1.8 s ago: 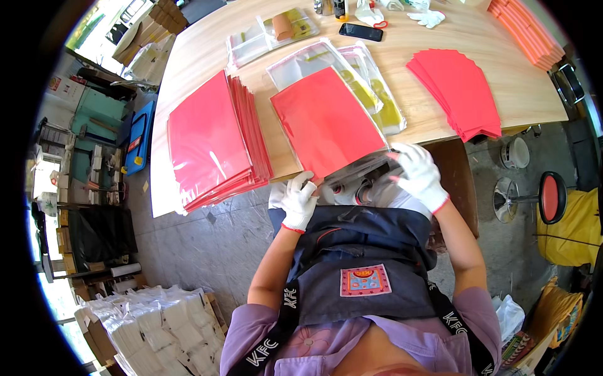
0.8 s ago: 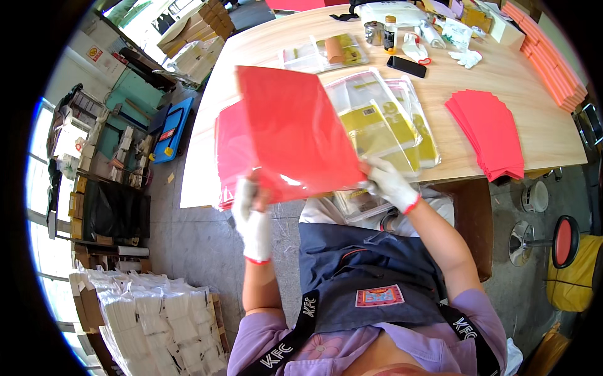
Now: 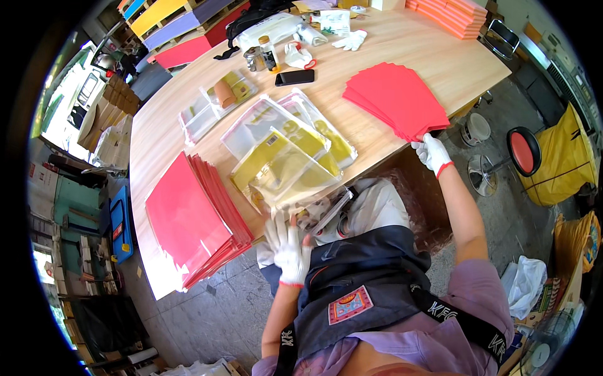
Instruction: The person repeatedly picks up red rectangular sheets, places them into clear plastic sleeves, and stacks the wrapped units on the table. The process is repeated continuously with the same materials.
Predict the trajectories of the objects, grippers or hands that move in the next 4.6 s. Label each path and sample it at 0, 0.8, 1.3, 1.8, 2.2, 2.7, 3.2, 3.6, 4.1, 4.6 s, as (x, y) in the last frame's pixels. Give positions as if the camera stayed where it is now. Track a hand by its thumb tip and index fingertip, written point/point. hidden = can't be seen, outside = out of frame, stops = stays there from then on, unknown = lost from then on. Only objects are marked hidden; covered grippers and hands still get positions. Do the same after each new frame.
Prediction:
red rectangular sheet: (407, 99) (376, 116) (358, 201) (345, 195) (335, 201) (289, 172) (287, 173) (289, 176) (284, 178) (279, 177)
clear plastic sleeve with yellow print: (275, 171) (277, 155) (270, 156) (266, 157) (262, 163) (286, 177) (285, 178) (287, 180) (283, 179) (279, 177)
left hand: (306, 236)/(293, 217) (280, 200)/(281, 189) (272, 200)/(276, 190) (273, 204)/(279, 193) (292, 205)/(303, 194) (318, 226)/(320, 220) (294, 239)/(300, 236) (298, 244)/(295, 240) (291, 235)/(285, 233) (272, 225)/(261, 211)
right hand: (424, 133)/(418, 136) (424, 130)/(417, 124) (410, 209)/(401, 207) (392, 213)/(386, 208) (382, 224)/(376, 219) (330, 212)/(322, 208) (304, 236)/(305, 231) (411, 208)/(411, 211) (337, 193)/(338, 183) (337, 171)/(345, 179)

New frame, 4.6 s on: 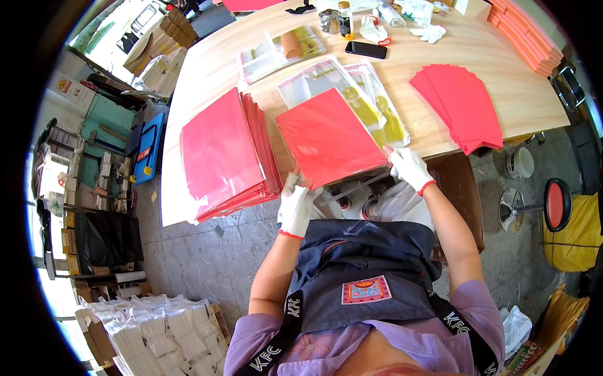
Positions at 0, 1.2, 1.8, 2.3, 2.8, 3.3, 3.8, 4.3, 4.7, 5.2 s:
red rectangular sheet: (329, 138) (222, 150) stops
clear plastic sleeve with yellow print: (329, 138) (222, 150) stops
red rectangular sheet: hidden (474, 112) (471, 100) (386, 186) (387, 156) (379, 172) (337, 138) stops
clear plastic sleeve with yellow print: hidden (324, 134) (331, 107) (327, 103) (315, 107) (321, 117) (337, 140) stops
left hand: (308, 182)/(301, 165) (338, 210)/(331, 186) (333, 147)/(331, 138) (313, 149)/(318, 140) (309, 144)/(317, 135) (336, 160)/(337, 150) (362, 190)/(365, 186) (325, 202)/(332, 204) (318, 204)/(325, 206) (322, 206)/(323, 198)
right hand: (388, 151)/(392, 162) (475, 146)/(464, 147) (493, 128)/(490, 126) (441, 188)/(431, 185) (436, 181)/(433, 176) (421, 204)/(416, 195) (372, 181)/(364, 172) (335, 204)/(338, 197) (429, 173)/(426, 174) (403, 192)/(406, 180)

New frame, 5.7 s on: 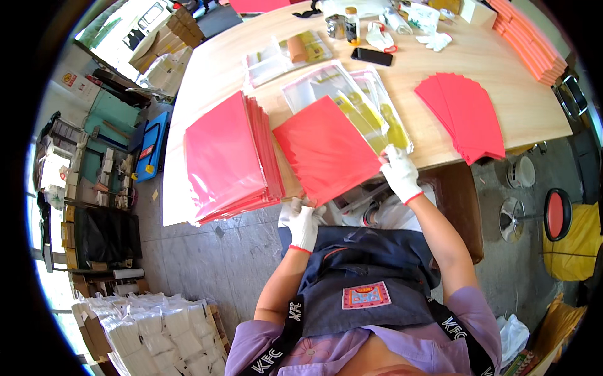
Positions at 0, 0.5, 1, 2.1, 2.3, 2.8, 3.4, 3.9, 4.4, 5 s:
red rectangular sheet: (326, 150) (262, 138) (222, 149) stops
clear plastic sleeve with yellow print: (326, 150) (262, 138) (222, 149) stops
red rectangular sheet: hidden hidden hidden (473, 108) (474, 110) (473, 139) (390, 204) (395, 181) (387, 188) (344, 142)
clear plastic sleeve with yellow print: hidden hidden (331, 133) (339, 112) (336, 112) (336, 113) (333, 117) (326, 116) (324, 126) (343, 145)
left hand: (312, 198)/(304, 189) (232, 199)/(224, 178) (213, 235)/(194, 232) (330, 162)/(334, 153) (325, 161)/(330, 153) (323, 159)/(326, 152) (322, 164)/(326, 157) (324, 171)/(334, 160) (344, 178)/(356, 171) (345, 206)/(349, 202)
right hand: (380, 161)/(386, 158) (331, 158)/(325, 157) (351, 149)/(346, 145) (479, 134)/(472, 133) (488, 143)/(483, 143) (494, 167)/(489, 170) (446, 207)/(440, 207) (439, 205)/(433, 201) (434, 212)/(429, 207) (365, 204)/(358, 197)

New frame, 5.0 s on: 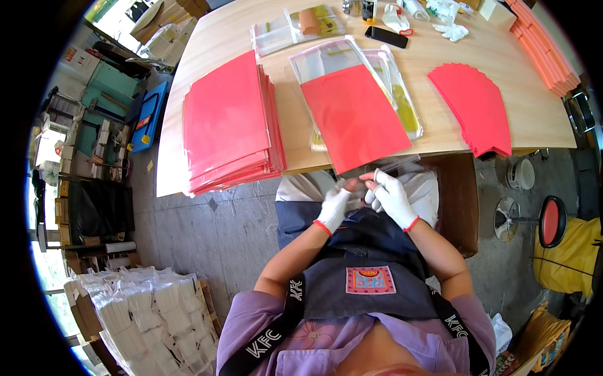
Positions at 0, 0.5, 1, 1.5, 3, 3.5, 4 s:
red rectangular sheet: (354, 118) (356, 116) (352, 123) (348, 130) (223, 113) stops
clear plastic sleeve with yellow print: (354, 120) (356, 118) (353, 124) (348, 129) (223, 113) stops
red rectangular sheet: hidden hidden hidden hidden hidden (485, 112) (462, 105)
left hand: (349, 183)/(353, 180) (334, 179)/(338, 183) (322, 188)/(320, 182) (324, 188)/(322, 183) (242, 213)/(238, 203) (312, 186)/(318, 178) (336, 128)/(338, 119)
right hand: (371, 183)/(364, 175) (344, 185)/(349, 180) (453, 217)/(453, 218) (393, 172)/(399, 164) (473, 152)/(471, 150) (502, 143)/(499, 145) (494, 144)/(492, 138)

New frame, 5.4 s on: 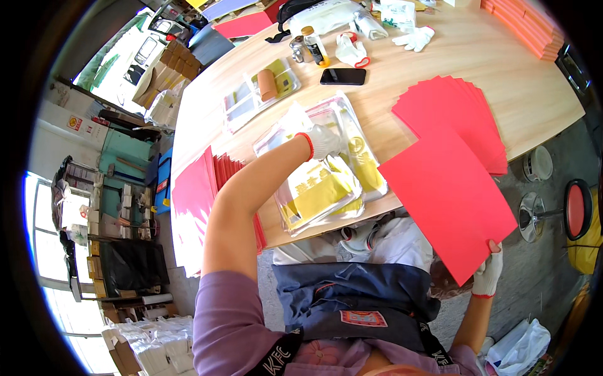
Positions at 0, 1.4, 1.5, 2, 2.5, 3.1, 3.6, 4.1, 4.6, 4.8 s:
red rectangular sheet: (449, 200) (461, 199) (473, 196) (467, 202) (391, 252) (390, 223) (374, 234) (354, 178) (342, 172) (342, 171)
clear plastic sleeve with yellow print: hidden hidden hidden (331, 159) (326, 158) (315, 158) (320, 160) (341, 167) (338, 171) (336, 167)
bunch of clear plastic sleeves: (306, 160) (282, 101) (269, 93) (325, 174) (306, 176) stops
left hand: (324, 152)/(328, 152) (249, 90)/(251, 82) (239, 75)/(239, 73) (295, 163)/(281, 155) (316, 210)/(318, 197) (302, 205)/(307, 201) (320, 222)/(297, 209) (363, 238)/(366, 233) (319, 238)/(326, 238) (318, 239)/(325, 241)
right hand: (494, 239)/(489, 232) (500, 248)/(496, 232) (504, 249)/(501, 235) (504, 249)/(502, 237) (454, 266)/(444, 263) (441, 262)/(435, 255) (414, 284)/(408, 275) (378, 230)/(372, 224) (330, 245)/(333, 240) (325, 244)/(329, 237)

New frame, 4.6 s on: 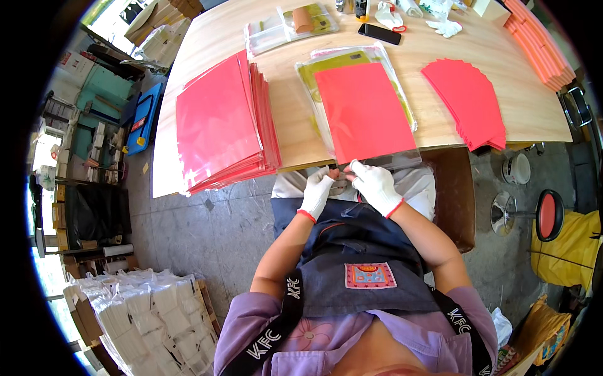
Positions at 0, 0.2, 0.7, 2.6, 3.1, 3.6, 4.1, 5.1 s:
red rectangular sheet: (364, 112) (364, 111) (365, 115) (219, 115) stops
clear plastic sleeve with yellow print: (360, 110) (359, 106) (359, 111) (219, 115) stops
red rectangular sheet: hidden hidden hidden hidden (476, 104) (466, 91) (410, 166) (402, 165)
left hand: (335, 168)/(340, 171) (335, 170)/(340, 174) (333, 174)/(332, 175) (199, 206)/(191, 198) (288, 193)/(287, 183) (350, 144)/(351, 134) (331, 134)/(338, 125) (349, 143)/(326, 124)
right hand: (351, 174)/(353, 170) (343, 174)/(348, 167) (465, 202)/(464, 203) (402, 129)/(399, 120) (478, 138)/(477, 143) (490, 119)/(488, 117) (469, 186)/(459, 177) (435, 214)/(429, 202)

